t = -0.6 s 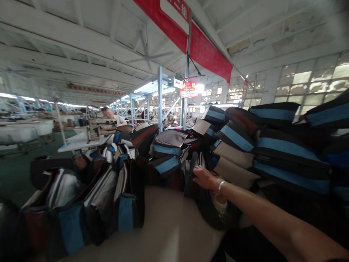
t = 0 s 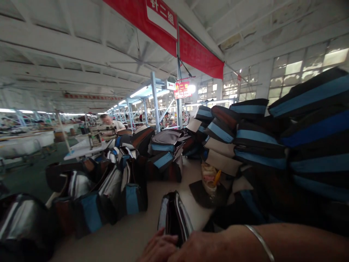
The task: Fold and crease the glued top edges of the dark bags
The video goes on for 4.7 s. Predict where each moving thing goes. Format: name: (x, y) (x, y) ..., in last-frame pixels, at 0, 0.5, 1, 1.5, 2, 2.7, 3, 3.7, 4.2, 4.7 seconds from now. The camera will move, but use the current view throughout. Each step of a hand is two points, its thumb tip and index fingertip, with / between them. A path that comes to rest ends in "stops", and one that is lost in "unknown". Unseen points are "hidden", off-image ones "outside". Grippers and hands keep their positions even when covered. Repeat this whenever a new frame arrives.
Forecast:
black bag with blue stripe and patterned lining: (188, 201) outside outside outside outside outside outside outside outside outside

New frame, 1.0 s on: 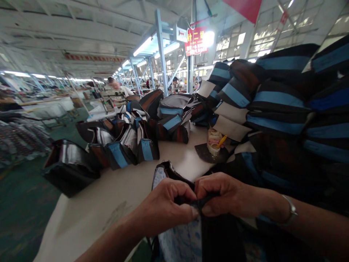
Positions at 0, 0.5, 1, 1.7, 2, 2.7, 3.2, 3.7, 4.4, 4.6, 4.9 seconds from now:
black bag with blue stripe and patterned lining: (194, 224) (192, 228) (196, 231) (198, 243) (197, 248) outside (167, 259) (173, 253) (174, 247) stops
left hand: (197, 216)/(196, 215) (194, 219)/(194, 220) (187, 211)/(193, 224) (194, 227)/(186, 238) (193, 221)/(184, 232) (163, 228)/(162, 228) (168, 224)/(166, 231) (171, 221)/(167, 229) (167, 218)/(164, 228) (165, 219)/(159, 232) (162, 218)/(157, 235)
right hand: (205, 218)/(207, 213) (203, 215)/(207, 216) (204, 211)/(203, 211) (207, 220)/(207, 227) (204, 224)/(208, 229) outside/(166, 220) (171, 237)/(171, 208) (178, 219)/(173, 207) (170, 205)/(174, 208) (168, 216)/(172, 210) (173, 213)/(172, 214)

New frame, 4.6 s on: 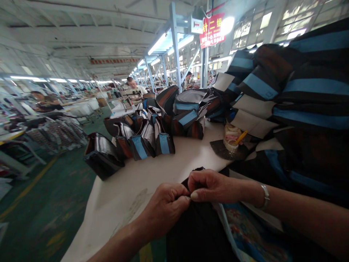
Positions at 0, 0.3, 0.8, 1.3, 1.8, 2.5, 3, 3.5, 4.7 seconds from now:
black bag with blue stripe and patterned lining: (197, 226) (198, 226) (201, 231) (203, 230) (204, 228) (186, 206) (199, 210) (189, 220) (210, 236)
left hand: (189, 200)/(184, 211) (186, 200)/(182, 213) (197, 207)/(189, 219) (188, 195)/(186, 211) (190, 208)/(178, 214) (158, 183)/(161, 188) (201, 187)/(196, 167) (173, 175)/(175, 185) (208, 215)/(207, 215)
right hand: (193, 198)/(194, 194) (195, 197)/(195, 198) (206, 203)/(201, 206) (204, 206)/(211, 206) (196, 207)/(213, 205) (211, 223)/(206, 203) (192, 194)/(197, 192) (226, 214)/(225, 205) (218, 218)/(217, 206)

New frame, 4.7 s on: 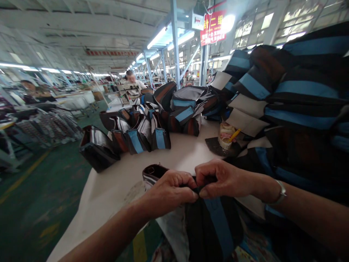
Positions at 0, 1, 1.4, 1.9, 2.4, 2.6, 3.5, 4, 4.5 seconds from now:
black bag with blue stripe and patterned lining: (195, 217) (196, 217) (197, 218) (196, 222) (202, 215) (209, 213) (187, 212) stops
left hand: (194, 200)/(194, 200) (197, 197)/(192, 200) (190, 197)/(193, 201) (202, 197)/(193, 209) (199, 202)/(200, 210) (196, 192)/(200, 199) (191, 190)/(187, 195) (194, 186)/(184, 193) (187, 182)/(182, 197)
right hand: (202, 201)/(203, 192) (203, 195)/(201, 194) (202, 195)/(201, 192) (214, 200)/(211, 206) (215, 203)/(210, 201) (211, 195)/(212, 194) (198, 204)/(193, 182) (196, 189)/(193, 181) (197, 186)/(194, 191)

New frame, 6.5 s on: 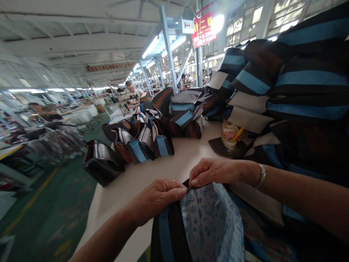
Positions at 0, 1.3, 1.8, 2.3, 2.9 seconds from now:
left hand: (188, 190)/(183, 207) (186, 196)/(181, 212) (186, 194)/(179, 208) (186, 203)/(185, 211) (177, 185)/(161, 198)
right hand: (193, 187)/(194, 192) (198, 202)/(191, 196) (194, 194)/(192, 195) (197, 191)/(189, 190) (220, 198)/(214, 187)

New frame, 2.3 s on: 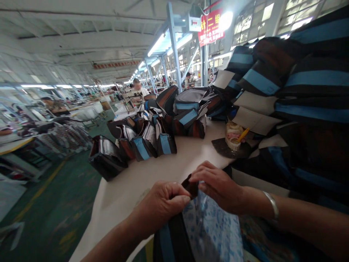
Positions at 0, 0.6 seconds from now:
black bag with blue stripe and patterned lining: (196, 227) (194, 218)
left hand: (189, 200)/(187, 208) (181, 181)/(164, 194)
right hand: (200, 189)/(192, 188) (223, 197)/(217, 186)

